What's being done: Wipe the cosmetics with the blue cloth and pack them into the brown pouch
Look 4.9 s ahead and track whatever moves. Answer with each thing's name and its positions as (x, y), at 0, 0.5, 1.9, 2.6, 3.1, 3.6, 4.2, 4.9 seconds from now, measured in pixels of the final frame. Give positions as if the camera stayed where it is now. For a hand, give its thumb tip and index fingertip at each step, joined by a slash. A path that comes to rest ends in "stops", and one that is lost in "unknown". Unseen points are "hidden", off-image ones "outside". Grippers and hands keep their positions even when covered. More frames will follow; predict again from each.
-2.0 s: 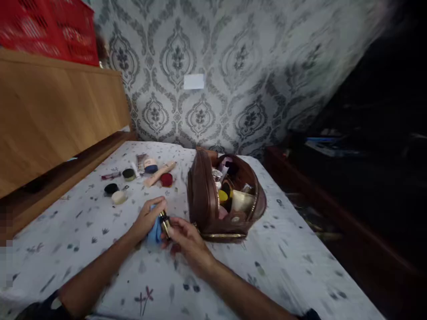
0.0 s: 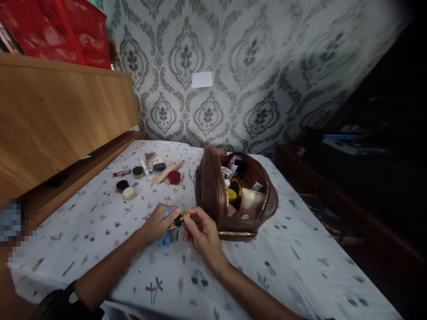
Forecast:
blue cloth: (165, 233) (163, 229) (228, 186) (220, 190) (222, 189) (223, 188) (218, 190) (222, 188)
small black and gold bottle: (179, 220) (179, 219) (241, 161) hidden hidden (226, 170) (226, 170) hidden
beige concealer tube with metallic cap: hidden hidden (224, 209) (224, 209) (224, 209) (226, 208) (256, 165) hidden
left hand: (182, 206)/(173, 224) (179, 196)/(176, 212) (227, 181)/(243, 174) (216, 188)/(228, 177) (220, 186)/(234, 175) (222, 183)/(234, 173) (216, 185)/(230, 173) (218, 185)/(229, 174)
right hand: (184, 215)/(185, 219) (184, 220)/(181, 218) (242, 161)/(244, 165) (227, 171)/(218, 170) (236, 178)/(231, 180) (238, 186)/(236, 187) (278, 142)/(272, 147) (227, 171)/(226, 171)

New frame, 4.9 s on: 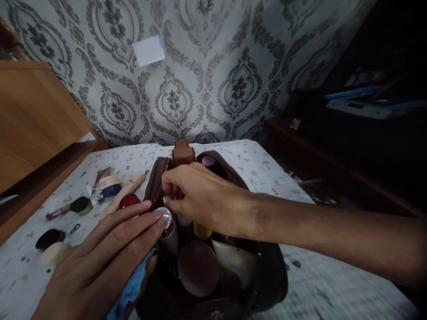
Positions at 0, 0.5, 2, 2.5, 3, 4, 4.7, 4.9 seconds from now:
blue cloth: (133, 286) (135, 285) (89, 258) (59, 228) (30, 260) outside outside outside
pink lip gloss: (58, 212) (58, 212) (58, 212) (64, 209) (25, 216) hidden outside outside
left hand: (137, 264)/(165, 225) (144, 254)/(170, 221) (83, 225)/(94, 213) (65, 212)/(62, 206) (28, 216)/(38, 219) outside outside outside
right hand: (174, 203)/(172, 204) (171, 193)/(189, 213) unknown

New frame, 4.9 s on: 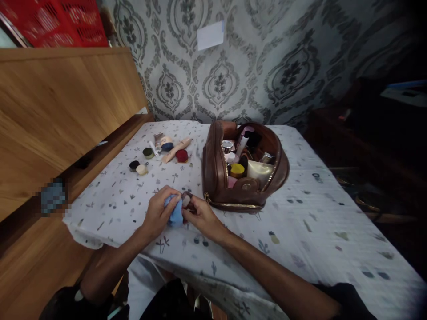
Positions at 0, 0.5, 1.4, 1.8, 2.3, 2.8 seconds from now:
blue cloth: (175, 211) (170, 230) (171, 239) (169, 216) (163, 236) (170, 228)
pink lip gloss: (186, 202) (185, 196) (182, 204) (175, 206) (176, 198) (180, 200)
left hand: (178, 195)/(180, 199) (172, 219)/(182, 213) (176, 227)/(184, 227) (171, 198)/(176, 195) (170, 220)/(178, 219) (173, 215)/(180, 214)
right hand: (177, 209)/(182, 209) (185, 195)/(181, 194) (181, 198)/(180, 197) (170, 225)/(175, 215) (179, 204)/(177, 202) (178, 209)/(180, 200)

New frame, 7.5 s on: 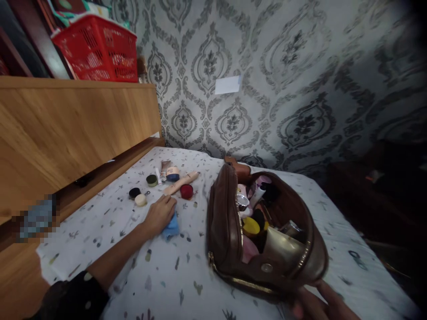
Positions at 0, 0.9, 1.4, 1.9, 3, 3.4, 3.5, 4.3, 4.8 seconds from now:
blue cloth: (171, 228) (171, 209) (156, 185) (157, 182) (163, 272) (156, 242) (156, 246) (157, 266) (151, 266)
white lip balm tube: (158, 175) (158, 175) hidden hidden (178, 249) (172, 255) (174, 250) (181, 250) (176, 249)
left hand: (173, 205)/(175, 207) (165, 193)/(172, 188) (157, 168)/(156, 164) (159, 169)/(158, 169) (168, 244)/(175, 245) (165, 210)/(162, 221) (162, 210)/(169, 216) (175, 237)/(173, 241) (171, 237)/(168, 241)

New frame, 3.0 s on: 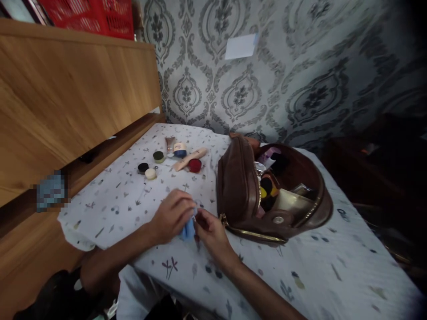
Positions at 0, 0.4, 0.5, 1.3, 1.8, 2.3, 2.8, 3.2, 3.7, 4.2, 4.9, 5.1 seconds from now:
blue cloth: (188, 228) (173, 208) (174, 211) (178, 225) (174, 226) (179, 221) (188, 217) (191, 227) (187, 214) (174, 203) (183, 217) (182, 217)
white lip balm tube: (195, 212) (191, 217) (191, 213) (196, 213) (193, 213) (195, 207) (196, 203) (200, 200) (202, 213) (190, 215) (191, 227) (191, 236)
left hand: (190, 206)/(195, 208) (180, 180)/(176, 190) (178, 180)/(183, 186) (194, 202)/(190, 206) (191, 201)/(187, 205) (188, 188)/(187, 192) (198, 201)/(197, 195) (201, 215)/(207, 210) (202, 225)/(200, 221) (189, 188)/(185, 188) (197, 206)/(202, 212) (195, 204)/(201, 211)
right hand: (186, 221)/(187, 217) (191, 224)/(188, 220) (190, 222)/(188, 215) (194, 224)/(194, 221) (189, 227)/(192, 218) (194, 220)/(195, 231) (192, 220)/(194, 232) (196, 218)/(196, 235) (205, 215)/(201, 217) (201, 230)/(196, 229) (183, 237)/(190, 238) (178, 244)/(179, 235)

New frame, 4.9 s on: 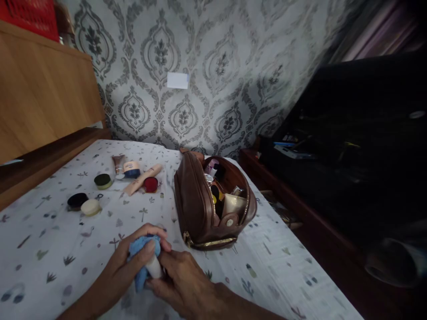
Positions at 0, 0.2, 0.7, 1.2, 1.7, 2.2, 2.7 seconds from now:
blue cloth: (141, 258) (141, 258) (142, 269) (138, 272) (135, 279) (136, 281) (139, 251)
white lip balm tube: (153, 265) (154, 280) (207, 190) (226, 173) (223, 172) (222, 171) (239, 152)
left hand: (158, 237)/(164, 241) (156, 233)/(163, 239) (158, 238)/(164, 247) (159, 245)/(164, 255) (160, 257)/(164, 264) (160, 260)/(164, 265) (160, 236)/(154, 236)
right hand: (144, 285)/(153, 280) (138, 307)/(139, 287) (200, 191)/(201, 184) (221, 174)/(223, 162) (222, 174)/(222, 167) (223, 174)/(222, 165) (237, 150)/(242, 141)

